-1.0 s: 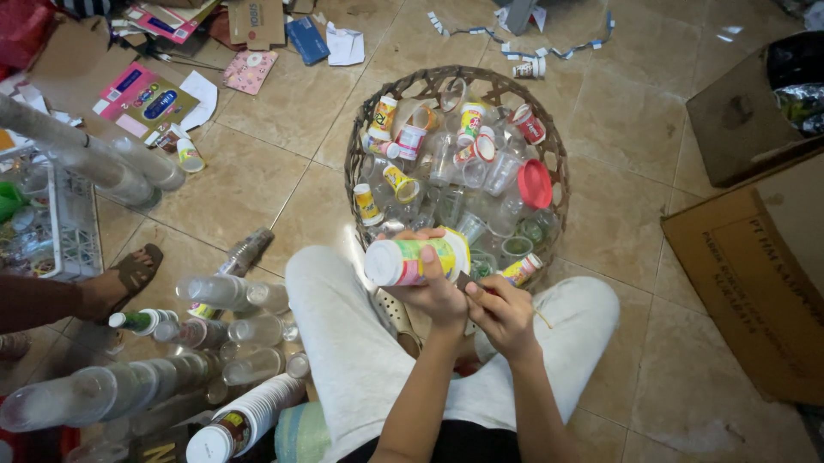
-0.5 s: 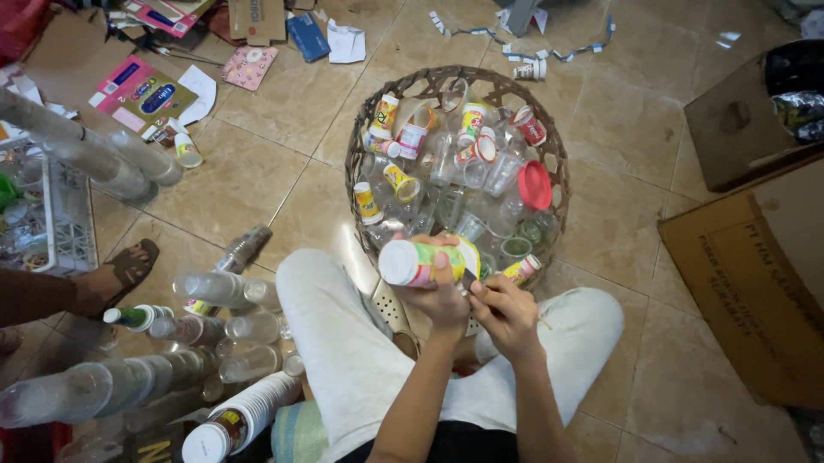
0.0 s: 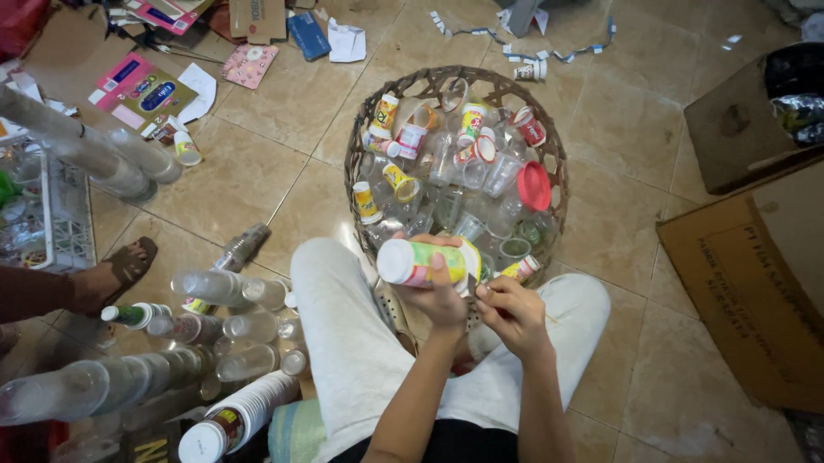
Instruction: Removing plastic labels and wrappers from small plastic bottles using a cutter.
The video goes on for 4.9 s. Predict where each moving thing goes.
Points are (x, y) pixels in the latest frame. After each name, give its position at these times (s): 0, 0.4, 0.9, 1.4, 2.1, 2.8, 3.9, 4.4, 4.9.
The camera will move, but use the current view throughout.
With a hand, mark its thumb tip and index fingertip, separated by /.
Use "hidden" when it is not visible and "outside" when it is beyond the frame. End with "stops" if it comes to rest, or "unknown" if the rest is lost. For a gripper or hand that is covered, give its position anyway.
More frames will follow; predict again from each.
plastic cup with green and yellow label: (429, 264) (434, 268) (425, 266) (438, 266) (431, 248) (423, 256) (443, 268) (440, 262) (430, 244)
left hand: (440, 256)/(400, 235) (449, 261)/(408, 237) (430, 259)/(401, 230) (449, 266)/(417, 228) (404, 249)/(420, 223) (411, 249)/(392, 246) (466, 262)/(427, 238) (457, 262)/(434, 228) (413, 250)/(423, 214)
right hand: (477, 301)/(477, 300) (483, 302)/(485, 303) (476, 304)/(482, 309) (484, 301)/(487, 306) (464, 296)/(466, 292) (467, 294)/(472, 297) (486, 290)/(491, 295) (487, 299)/(495, 304) (470, 294)/(477, 296)

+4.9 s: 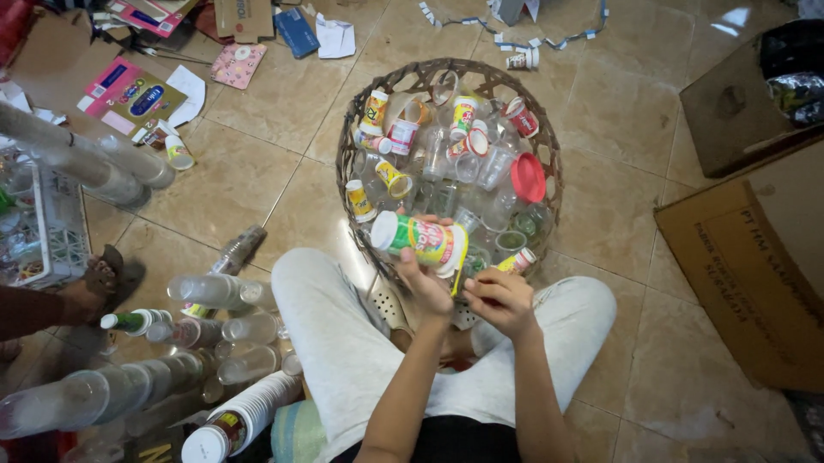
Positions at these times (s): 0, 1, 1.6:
plastic cup with green and yellow label: (420, 240) (409, 254) (414, 261)
left hand: (402, 248)/(412, 210) (399, 266)/(395, 231) (423, 275)/(393, 239)

